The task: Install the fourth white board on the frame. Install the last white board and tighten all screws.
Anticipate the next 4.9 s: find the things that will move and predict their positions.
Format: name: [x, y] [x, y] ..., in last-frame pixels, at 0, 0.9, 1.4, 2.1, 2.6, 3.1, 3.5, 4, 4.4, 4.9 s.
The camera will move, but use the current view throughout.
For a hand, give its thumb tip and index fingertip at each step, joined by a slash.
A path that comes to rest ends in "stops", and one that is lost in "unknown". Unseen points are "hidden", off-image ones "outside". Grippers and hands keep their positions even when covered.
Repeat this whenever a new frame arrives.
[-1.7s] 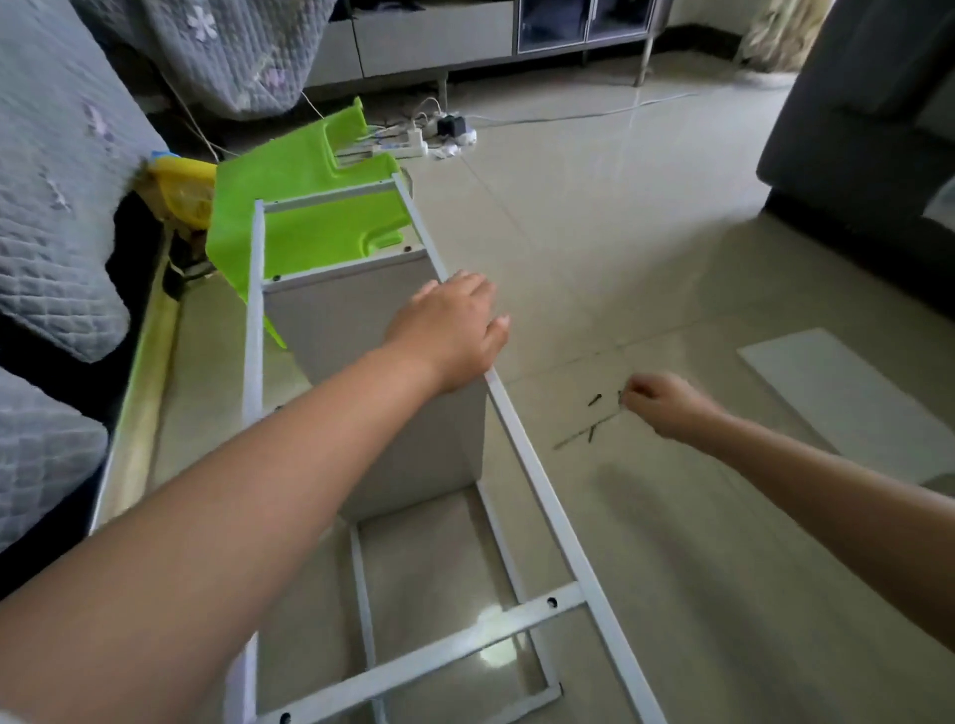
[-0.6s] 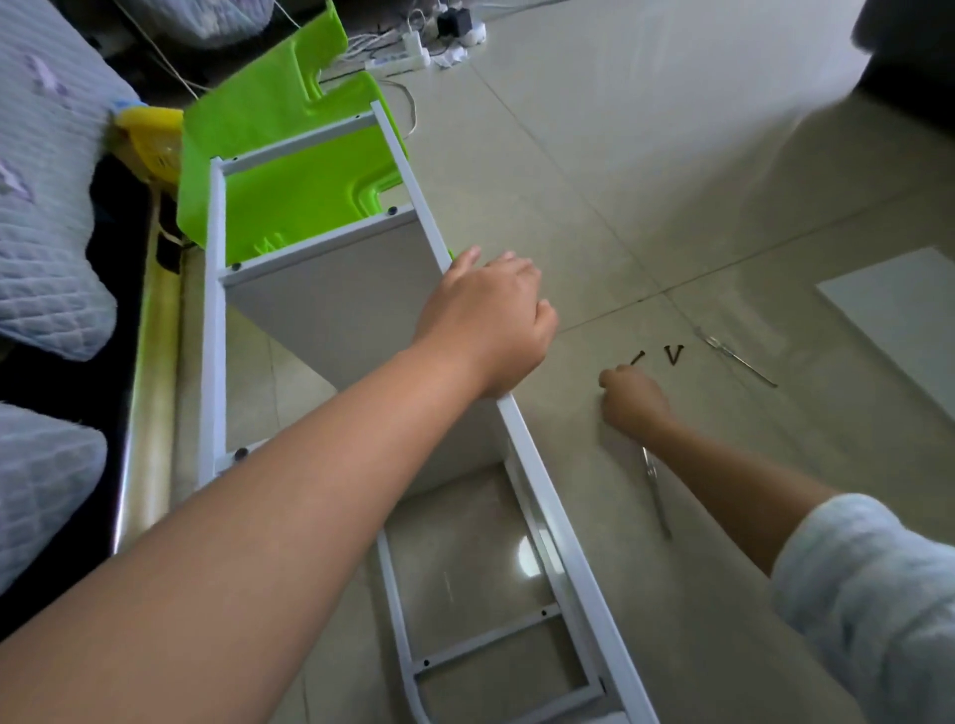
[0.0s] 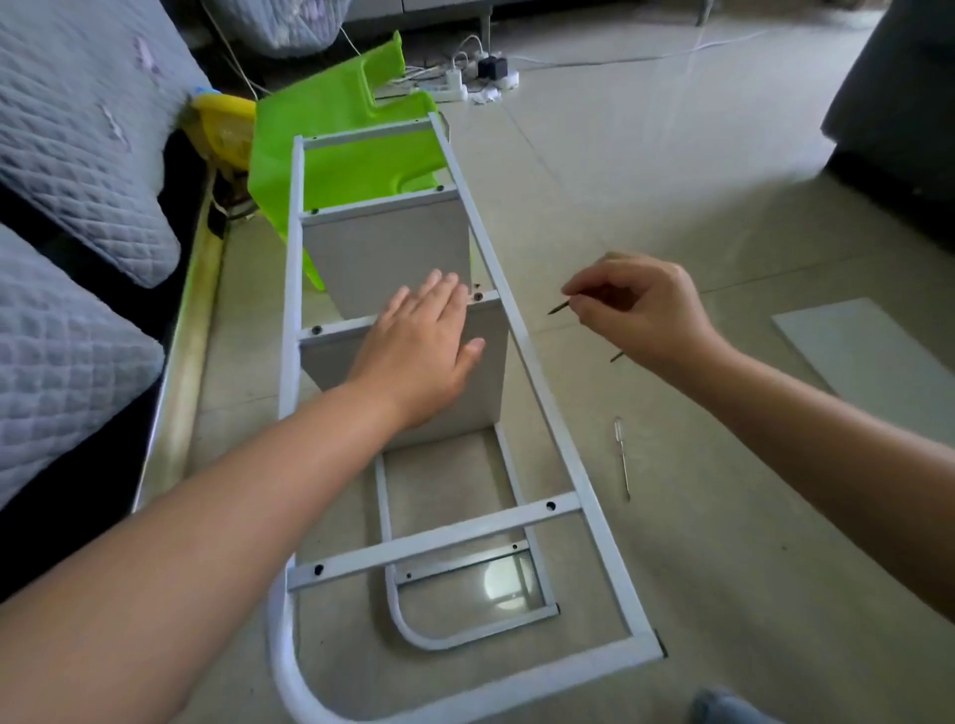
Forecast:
white metal shelf frame: [418, 373] [413, 384] [415, 383] [414, 391] [346, 387] stops
white rectangular board: [868, 366] [868, 366] [868, 366] [868, 366] [868, 366] [903, 355] [893, 362] [864, 383] [835, 199] [784, 64]
black screw: [560, 307] [547, 498] [549, 501] [608, 399] [662, 450] [644, 438] [631, 429] stops
left hand: [478, 333]/[463, 272] [433, 362]/[407, 281] [435, 365]/[408, 280] [527, 300]/[506, 241] [653, 336]/[635, 329] [733, 410]/[720, 407] [815, 414]/[791, 403] [776, 417]/[754, 425] [688, 288]/[696, 275] [619, 247]/[598, 234]
right hand: [571, 299]/[554, 291] [535, 506]/[537, 506] [535, 509]/[546, 508] [633, 396]/[627, 400] [683, 447]/[678, 443] [894, 398]/[941, 393] [884, 415]/[921, 414] [878, 407]/[891, 449] [802, 285]/[809, 308] [764, 52]/[781, 29]

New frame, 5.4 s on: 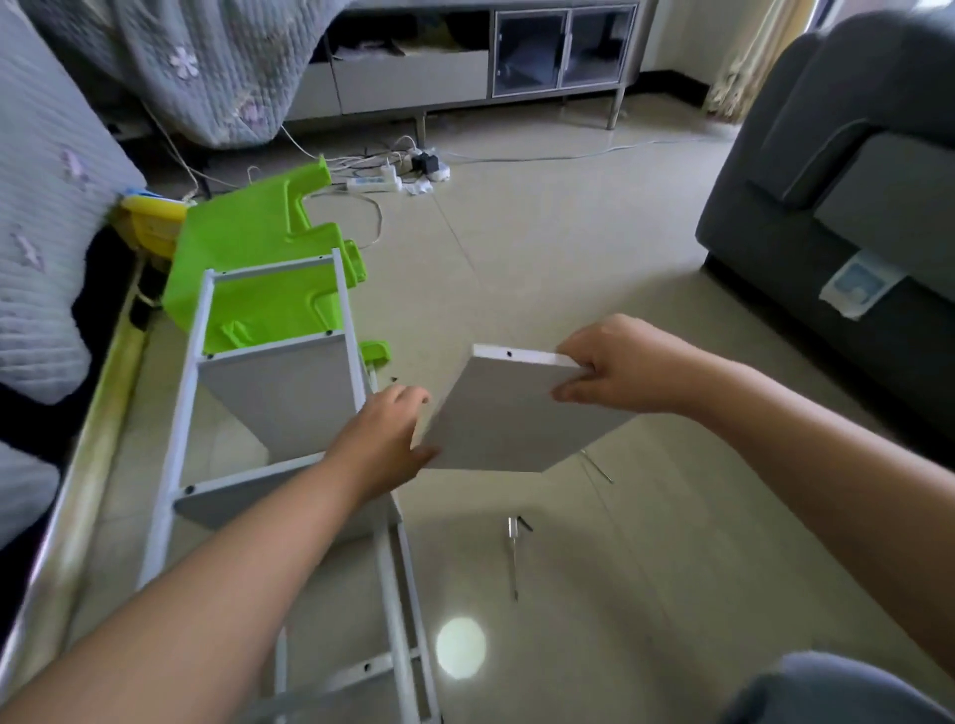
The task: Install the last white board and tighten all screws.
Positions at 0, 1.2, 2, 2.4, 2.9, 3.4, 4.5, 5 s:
white metal shelf frame: [276, 485] [343, 470] [323, 479] [322, 492] [321, 495] [327, 495] [335, 488] [359, 453]
white rectangular board: [515, 415] [512, 592] [371, 679] [354, 709] outside outside outside [307, 607]
left hand: [435, 437]/[425, 397] [188, 450]/[208, 451] [358, 654]/[352, 603] [351, 645]/[336, 639] [351, 671]/[312, 657] [336, 685]/[330, 676] [205, 696]/[218, 700] [244, 582]/[257, 574]
right hand: [549, 389]/[581, 387] [520, 545]/[511, 535] [458, 600]/[451, 604] [444, 619]/[479, 614] [413, 631]/[435, 646] [434, 644]/[450, 668] [399, 635]/[396, 626] [409, 560]/[410, 561]

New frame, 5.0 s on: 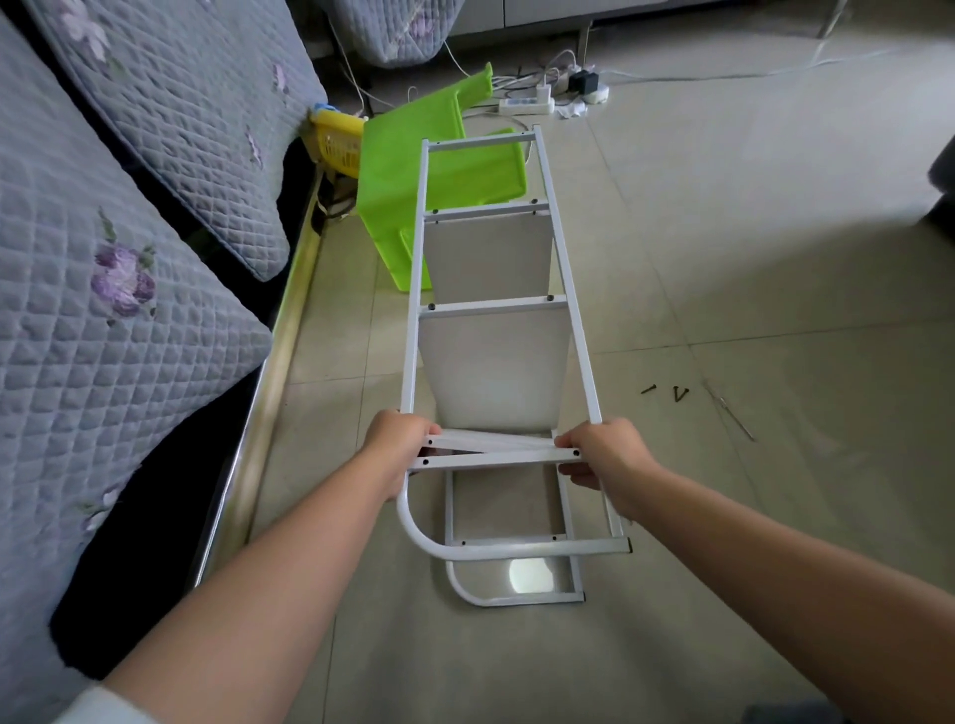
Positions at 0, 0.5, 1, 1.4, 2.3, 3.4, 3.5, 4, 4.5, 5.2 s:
white metal shelf frame: [495, 366] [504, 367] [506, 382] [506, 383] [513, 386] [510, 370] [516, 365] [569, 342] [582, 324] [588, 312]
white rectangular board: [495, 448] [500, 456] [507, 474] [546, 471] [795, 500] [740, 490] stops
left hand: [425, 431]/[434, 428] [435, 441]/[438, 438] [435, 471]/[437, 465] [428, 466]/[432, 466] [442, 335]/[411, 327] [438, 296]/[444, 332] [448, 292]/[452, 326] [517, 257]/[511, 279] [543, 240]/[531, 270] [540, 226]/[534, 252]
right hand: [562, 447]/[563, 447] [569, 459]/[567, 462] [581, 479]/[585, 482] [607, 388]/[619, 433] [703, 455]/[697, 458] [579, 278]/[573, 306] [587, 279]/[583, 302] [656, 267]/[641, 290] [676, 269]/[661, 286] [668, 228]/[657, 249]

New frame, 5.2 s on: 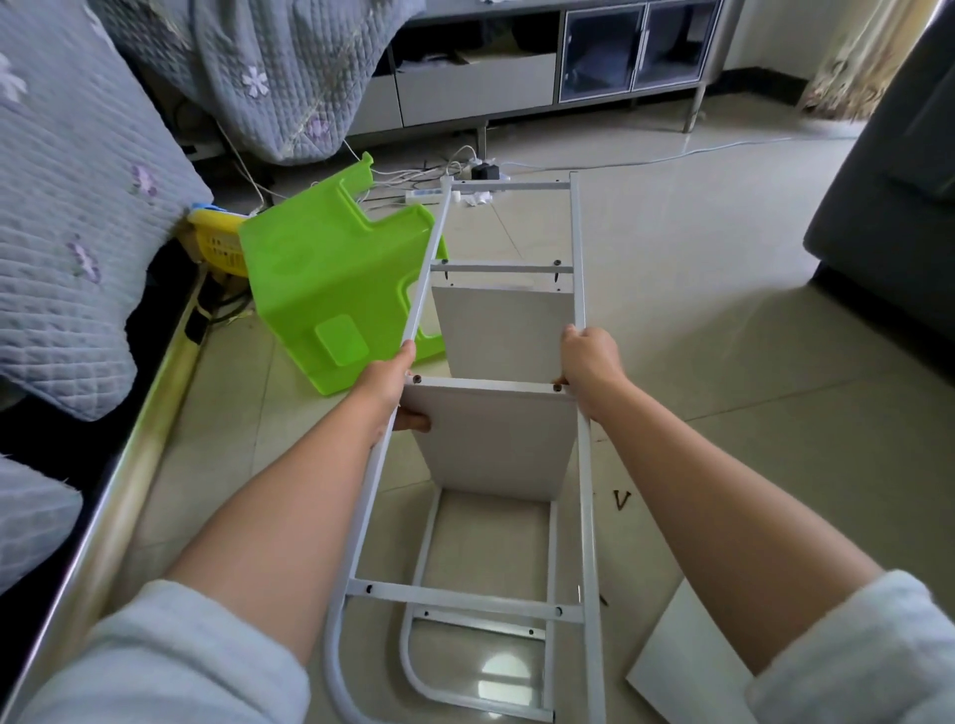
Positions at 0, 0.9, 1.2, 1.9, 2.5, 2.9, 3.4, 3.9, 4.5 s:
black screw: [445, 267] [445, 267] [445, 267] [445, 267] [498, 246] [572, 267] [564, 285] stops
left hand: [421, 338]/[420, 367] [413, 357]/[400, 321] [410, 351]/[417, 314] [418, 353]/[421, 308] [412, 356]/[416, 311] [437, 297]/[439, 281] [461, 290]/[456, 291] [471, 286]/[464, 289] [465, 300]/[466, 257]
right hand: [571, 328]/[562, 354] [565, 275]/[553, 287] [573, 273]/[563, 275] [472, 252]/[469, 266] [505, 222]/[515, 241] [586, 244]/[591, 269] [568, 261]/[576, 281] [554, 264]/[571, 277] [552, 253]/[576, 286]

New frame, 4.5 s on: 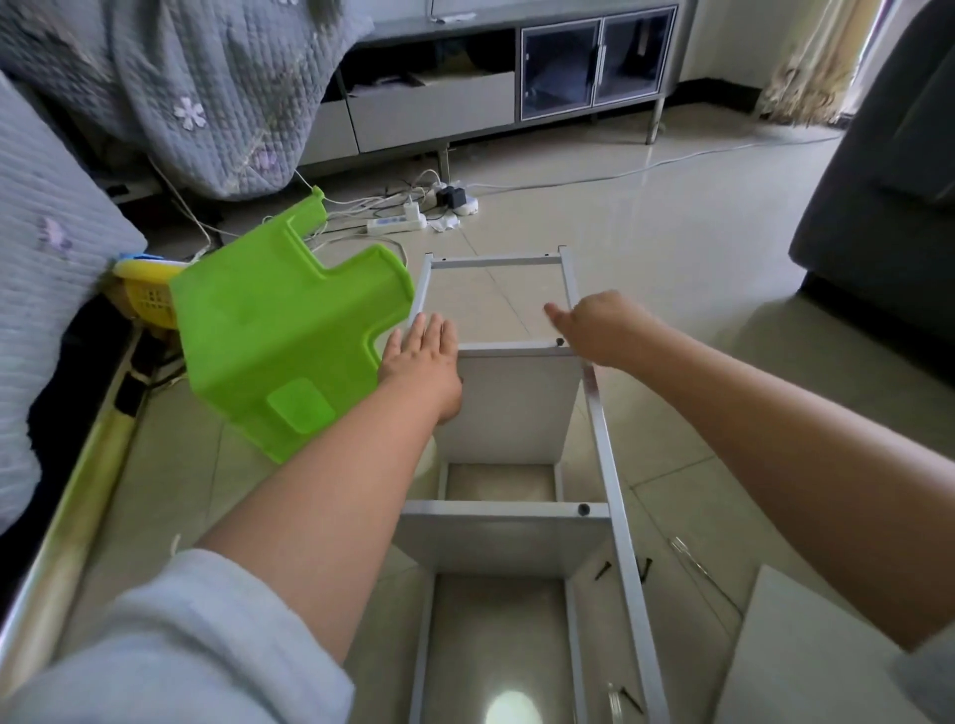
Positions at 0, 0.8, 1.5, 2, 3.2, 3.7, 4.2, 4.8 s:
white metal shelf frame: [500, 537] [491, 540] [492, 537] [488, 545] [413, 490] [401, 478] [393, 466] [469, 533]
black screw: hidden hidden hidden hidden hidden hidden [403, 443] [458, 374]
left hand: [445, 364]/[442, 310] [400, 363]/[409, 357] [424, 401]/[408, 367] [339, 419]/[352, 415] [422, 494]/[420, 511] [452, 517]/[445, 505] [396, 448]/[396, 459] [453, 373]/[455, 365]
right hand: [547, 305]/[580, 344] [561, 367]/[544, 367] [579, 392]/[558, 393] [460, 416]/[453, 415] [456, 347]/[491, 341] [461, 348]/[494, 342] [469, 336]/[489, 323] [571, 339]/[543, 325]

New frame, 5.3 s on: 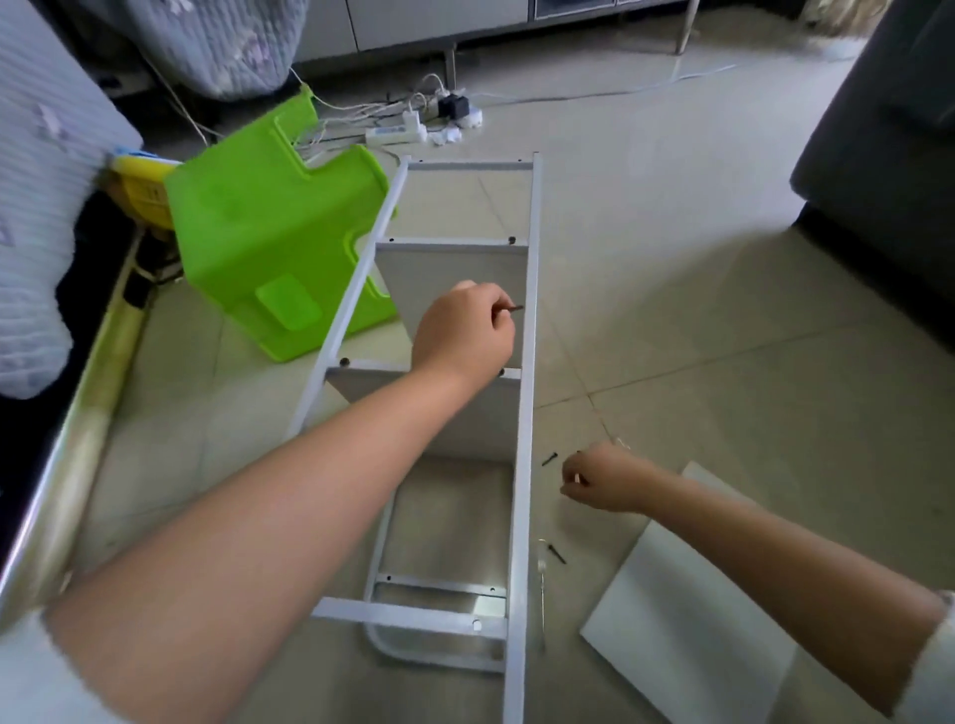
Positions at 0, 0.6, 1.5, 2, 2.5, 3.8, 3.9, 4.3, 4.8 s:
white metal shelf frame: [440, 418] [440, 418] [441, 397] [439, 394] [438, 389] [430, 396] [430, 401] [419, 396] [420, 396]
clear-handled screwdriver: [542, 594] [562, 580] [570, 258] [568, 264] [567, 267] [397, 172] [374, 171] [358, 183] [352, 182]
black screw: [515, 307] [452, 316] [409, 262] [391, 238] stops
left hand: [494, 300]/[504, 296] [440, 315]/[443, 307] [365, 214]/[379, 207] [371, 217]/[381, 212] [386, 231]/[398, 232] [363, 264]/[369, 253] stops
right hand: [564, 482]/[572, 488] [536, 515]/[535, 501] [490, 238]/[483, 240] [493, 246]/[485, 242] [489, 249]/[483, 247] [385, 112]/[414, 139] [375, 121]/[402, 140] [360, 133]/[382, 148] [335, 141]/[365, 145]

